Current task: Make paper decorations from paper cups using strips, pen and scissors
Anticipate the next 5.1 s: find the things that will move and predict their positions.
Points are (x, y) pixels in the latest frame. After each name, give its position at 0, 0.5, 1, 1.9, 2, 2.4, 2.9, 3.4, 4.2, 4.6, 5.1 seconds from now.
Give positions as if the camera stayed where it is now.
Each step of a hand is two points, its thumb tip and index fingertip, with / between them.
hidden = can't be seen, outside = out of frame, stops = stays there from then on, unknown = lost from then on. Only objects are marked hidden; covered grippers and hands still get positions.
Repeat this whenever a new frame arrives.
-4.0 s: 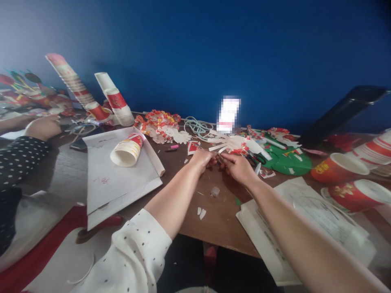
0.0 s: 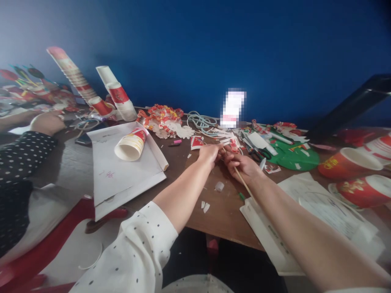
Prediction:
red and white paper cup decoration with strips: (230, 145) (230, 147) (233, 145) (232, 146) (232, 146) (231, 146) (227, 145) (223, 143) (221, 145) (227, 142) (231, 144)
right hand: (226, 155)/(228, 146) (225, 155)/(228, 146) (230, 157)/(233, 149) (225, 155)/(227, 150) (226, 155)/(228, 148) (228, 157)/(232, 150) (228, 155)/(231, 150) (222, 153)/(225, 149) (221, 156)/(222, 151) (227, 146)/(222, 149) (221, 151)/(223, 150)

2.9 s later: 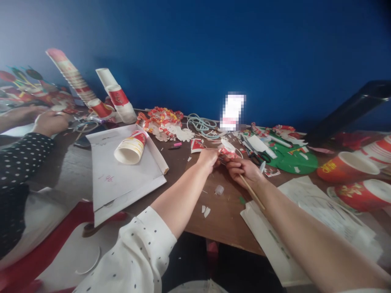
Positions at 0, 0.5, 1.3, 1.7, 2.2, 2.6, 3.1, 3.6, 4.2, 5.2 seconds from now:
red and white paper cup decoration with strips: (227, 149) (223, 147) (221, 148) (227, 145) (231, 148) (228, 144) (230, 143) (232, 143) (240, 144) (237, 143)
thin wooden stick: (246, 182) (239, 183) (240, 183) (236, 177) (237, 182) (238, 181) (240, 183) (242, 183) (248, 182) (245, 182)
left hand: (226, 151)/(223, 151) (221, 152)/(219, 150) (222, 147)/(218, 148) (221, 144)/(218, 147) (225, 145)/(219, 148) (227, 144)/(221, 149) (226, 145)/(221, 149) stops
right hand: (228, 159)/(231, 154) (222, 157)/(225, 153) (221, 160)/(222, 155) (227, 149)/(222, 153) (221, 155)/(223, 154) (223, 155)/(226, 151) (224, 158)/(228, 151) (225, 159)/(228, 151) (231, 157)/(233, 150) (226, 156)/(228, 152)

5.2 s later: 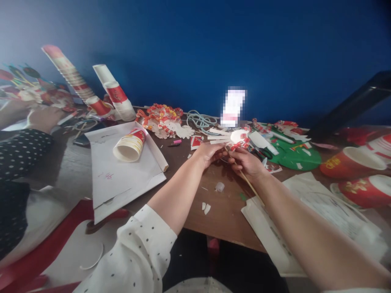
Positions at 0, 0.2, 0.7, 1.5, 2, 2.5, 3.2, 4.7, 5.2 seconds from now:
red and white paper cup decoration with strips: (238, 139) (238, 140) (237, 142) (232, 138) (235, 141) (242, 137) (239, 146) stops
right hand: (226, 152)/(229, 148) (226, 153)/(230, 149) (228, 152)/(228, 147) (226, 154)/(228, 149) (227, 153)/(228, 149) (235, 149)/(240, 146) (226, 152)/(225, 145) stops

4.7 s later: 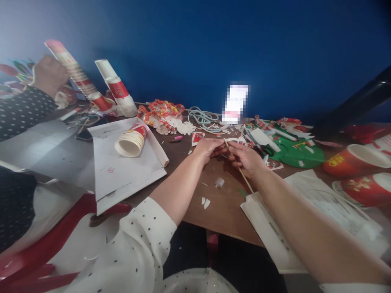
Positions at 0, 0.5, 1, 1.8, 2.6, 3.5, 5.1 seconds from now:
red and white paper cup decoration with strips: (237, 145) (237, 144) (235, 145) (237, 144) (238, 144) (235, 145) (238, 132)
thin wooden stick: (241, 173) (242, 171) (242, 172) (243, 171) (229, 149) (242, 173) (237, 167)
right hand: (226, 149)/(225, 142) (227, 149)/(224, 142) (225, 150)/(222, 143) (228, 151)/(222, 146) (232, 151)/(223, 149) (226, 152)/(223, 143) (226, 141)/(221, 137)

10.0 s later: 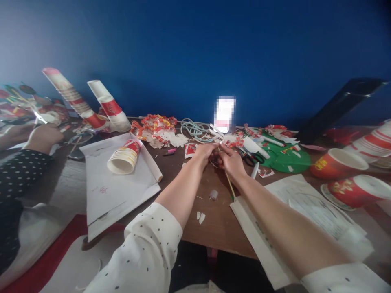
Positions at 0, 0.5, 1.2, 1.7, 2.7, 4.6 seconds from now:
red and white paper cup decoration with strips: (230, 142) (231, 140) (225, 141) (226, 140) (221, 141) (224, 149)
thin wooden stick: (228, 177) (232, 177) (228, 179) (231, 175) (236, 177) (232, 174)
left hand: (222, 142)/(217, 146) (220, 143)/(218, 145) (217, 149)/(216, 149) (219, 144)/(217, 144) unknown

